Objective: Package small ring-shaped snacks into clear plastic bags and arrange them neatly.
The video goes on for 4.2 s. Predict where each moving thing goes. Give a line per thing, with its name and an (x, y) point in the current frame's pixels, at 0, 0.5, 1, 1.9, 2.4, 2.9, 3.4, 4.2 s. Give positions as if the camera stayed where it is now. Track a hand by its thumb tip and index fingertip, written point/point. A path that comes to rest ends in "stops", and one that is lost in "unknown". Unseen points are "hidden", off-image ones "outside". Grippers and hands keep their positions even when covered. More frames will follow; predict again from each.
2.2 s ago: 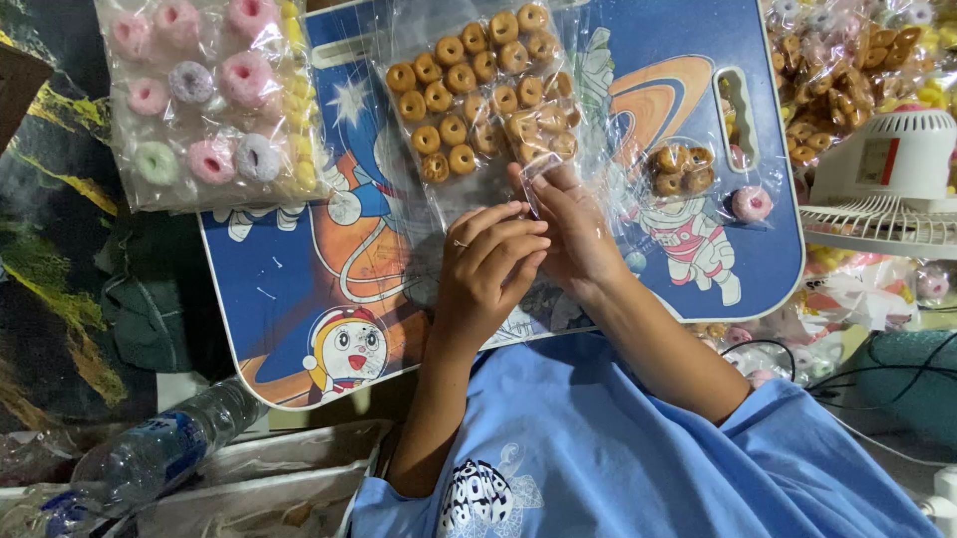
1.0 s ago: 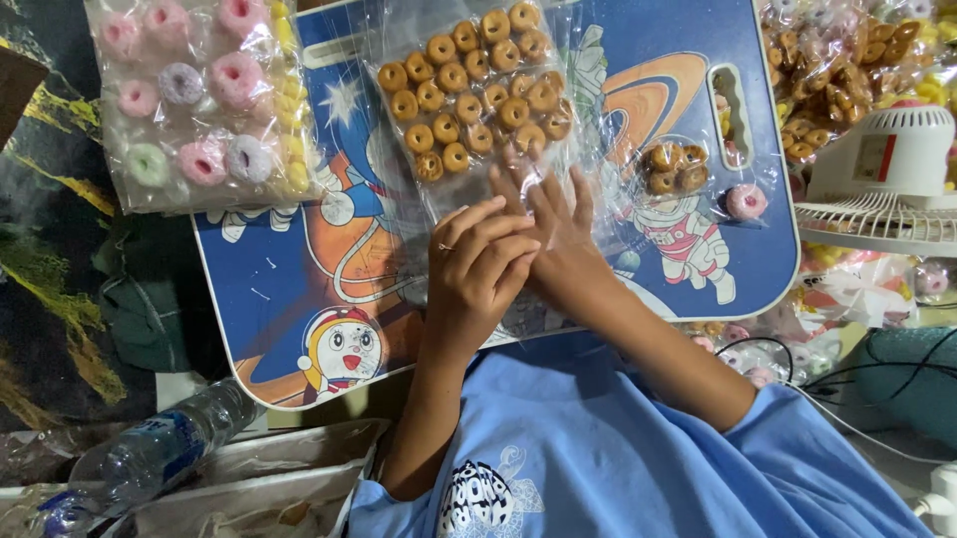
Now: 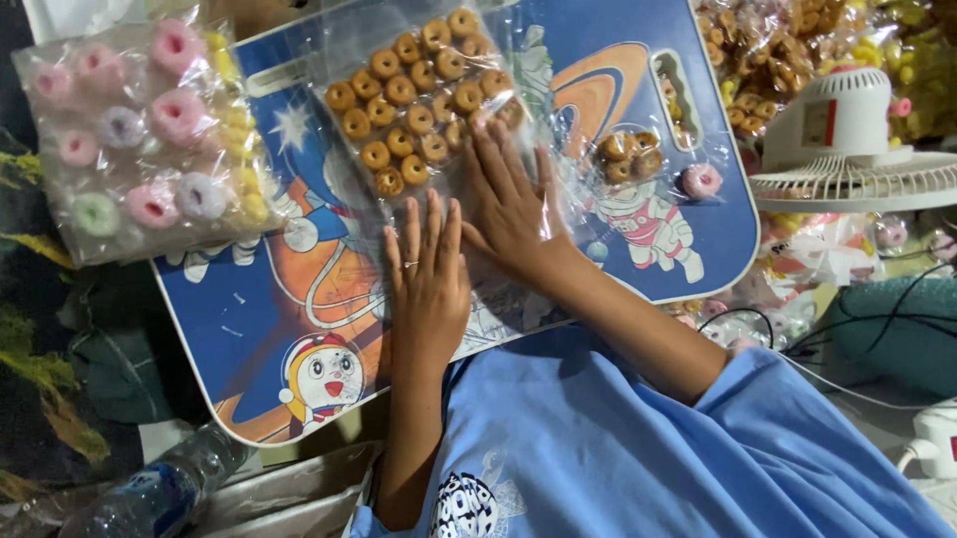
small packet of four brown rings: (487, 102) (485, 121) stops
small packet of six brown rings: hidden hidden hidden hidden outside (591, 113) (579, 116) (579, 116)
right hand: (444, 224)/(464, 144) (583, 340)/(540, 290) outside (697, 51)/(693, 58) outside (799, 23)/(742, 1) (694, 110)/(738, 95) outside

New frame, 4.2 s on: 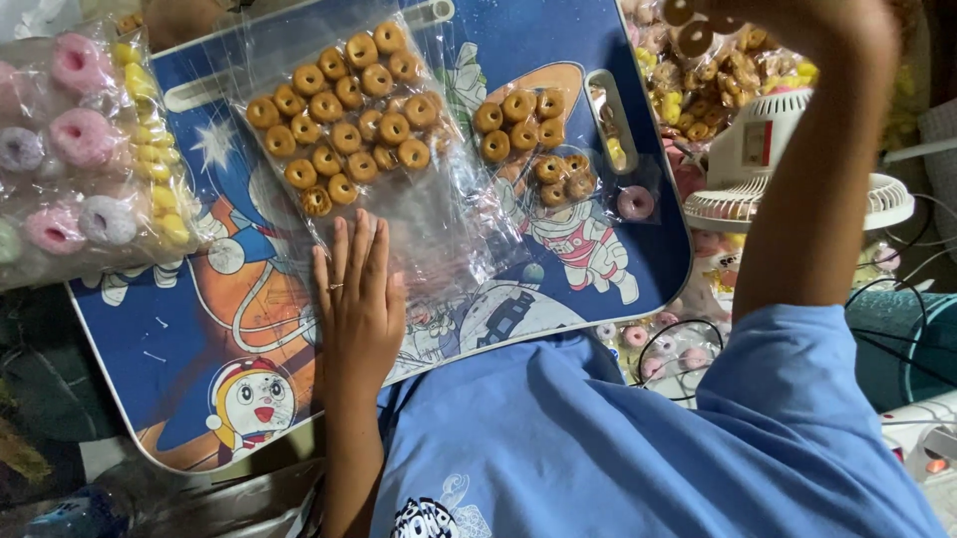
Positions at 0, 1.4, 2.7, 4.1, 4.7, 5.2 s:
small packet of brown rings: (691, 25) hidden (500, 50) (473, 71) stops
small packet of four brown rings: hidden hidden (542, 9) (371, 157) (364, 161) (352, 143)
left hand: (395, 273)/(382, 225) (394, 274)/(383, 224) (418, 294)/(375, 239) (324, 170)/(327, 163) (313, 170)/(305, 159) (324, 170)/(311, 156)
right hand: (715, 5)/(730, 9) (676, 117)/(707, 73) (548, 38)/(554, 18) (414, 127)/(411, 125) (408, 135)/(404, 132) (399, 138)/(393, 129)

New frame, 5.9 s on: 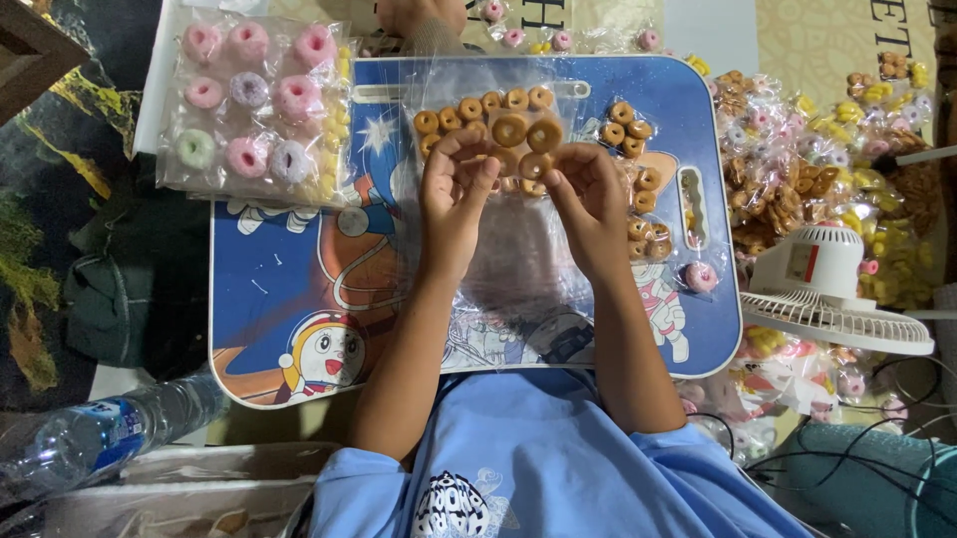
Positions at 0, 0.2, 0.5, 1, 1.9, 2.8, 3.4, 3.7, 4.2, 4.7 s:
small packet of four brown rings: (523, 148) (538, 164) (537, 160) (534, 169) (534, 173) (526, 177) (521, 156) stops
left hand: (495, 161)/(479, 138) (505, 166)/(495, 144) (519, 175)/(513, 154) (519, 171)/(515, 161) (520, 172)/(518, 161) (543, 193)/(535, 169) (485, 158)/(481, 149) (488, 157)/(487, 141) (511, 168)/(502, 150) (503, 167)/(500, 156)

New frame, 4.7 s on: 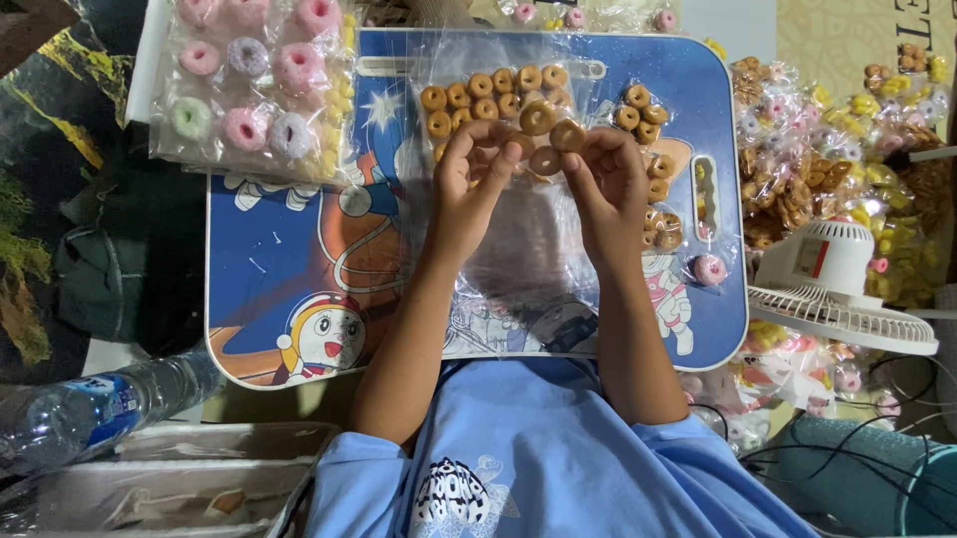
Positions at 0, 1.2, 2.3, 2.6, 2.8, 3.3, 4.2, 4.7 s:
small packet of four brown rings: (543, 139) (639, 126) (531, 312) (532, 282) (525, 266) (467, 217) (473, 212) (473, 212)
left hand: (517, 148)/(514, 136) (494, 191)/(496, 153) (492, 266)/(487, 266) (494, 268)/(487, 269) (494, 267)/(487, 267) (497, 273)/(492, 272) stops
right hand: (568, 151)/(581, 135) (653, 143)/(665, 131) (561, 341)/(542, 286) (557, 310)/(555, 279) (558, 323)/(549, 286) (488, 289)/(471, 270) (500, 248)/(521, 199) (491, 243)/(523, 181)

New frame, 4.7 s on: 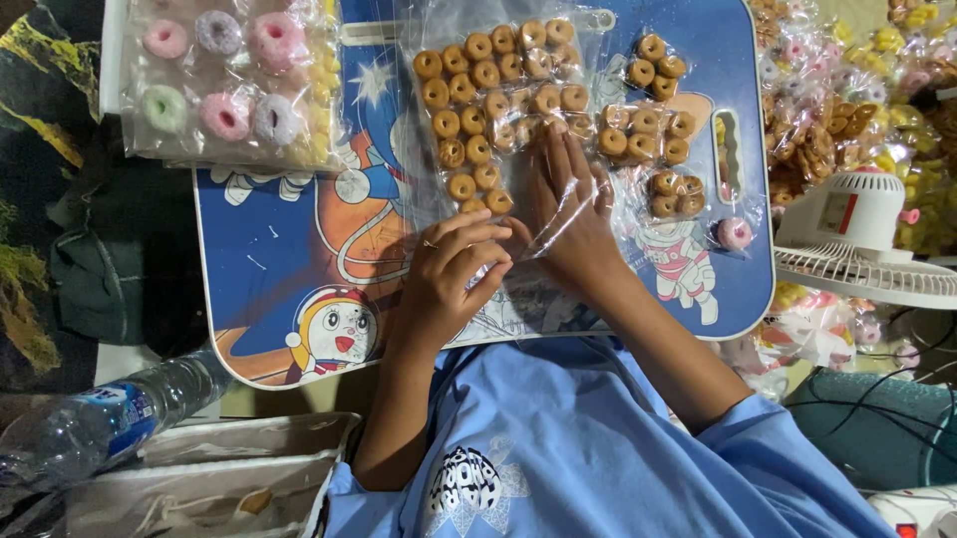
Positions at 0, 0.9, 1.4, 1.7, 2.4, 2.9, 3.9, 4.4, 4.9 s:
large clear bag of brown ring snacks: (505, 127) (519, 125) (530, 126) (531, 125) (535, 125) (535, 125) (539, 112) stops
left hand: (512, 261)/(506, 260) (515, 261)/(510, 262) (520, 261)/(515, 260) (520, 261)/(515, 260) (522, 260)/(517, 258) (520, 260)/(515, 259) (528, 268)/(517, 257) (569, 128)/(589, 77) (558, 135)/(580, 84)

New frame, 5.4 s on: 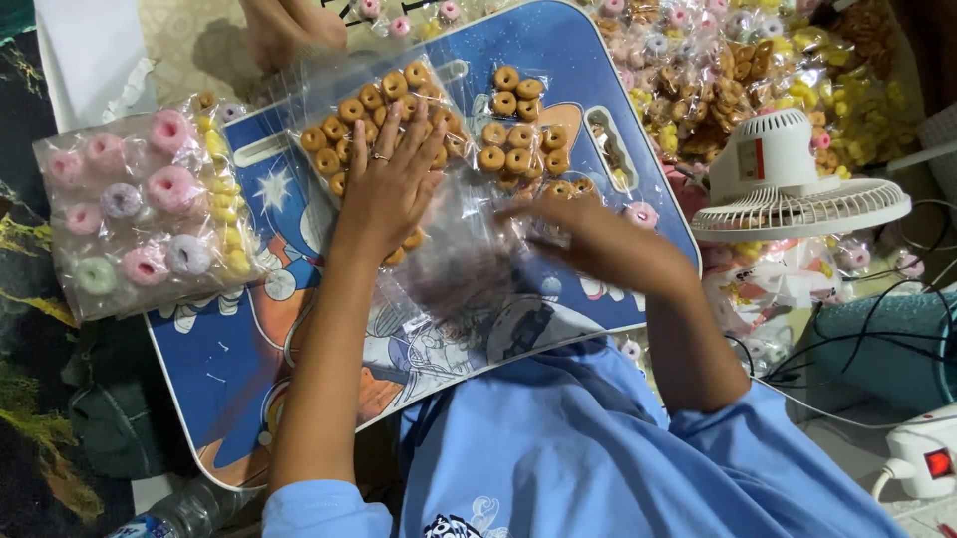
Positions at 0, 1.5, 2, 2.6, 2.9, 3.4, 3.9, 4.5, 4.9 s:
small packet of four glazed brown rings: (568, 194) (440, 134) (439, 137) (441, 151) (434, 159) (441, 115) (441, 144) (443, 159) (421, 139)
left hand: (442, 172)/(447, 121) (402, 147)/(396, 134) (400, 153)/(393, 137) (409, 157)/(410, 144) (395, 154)/(395, 148) (424, 164)/(406, 135) (421, 167)/(414, 139) (442, 176)/(428, 154) (400, 165)/(387, 141)
right hand: (526, 250)/(491, 216) (465, 128)/(473, 101) (468, 128)/(468, 126) (462, 136)/(463, 123) (460, 141)/(456, 131) (481, 121)/(483, 120) (449, 160)/(456, 126) (460, 144)/(457, 127) (460, 149)/(460, 146)

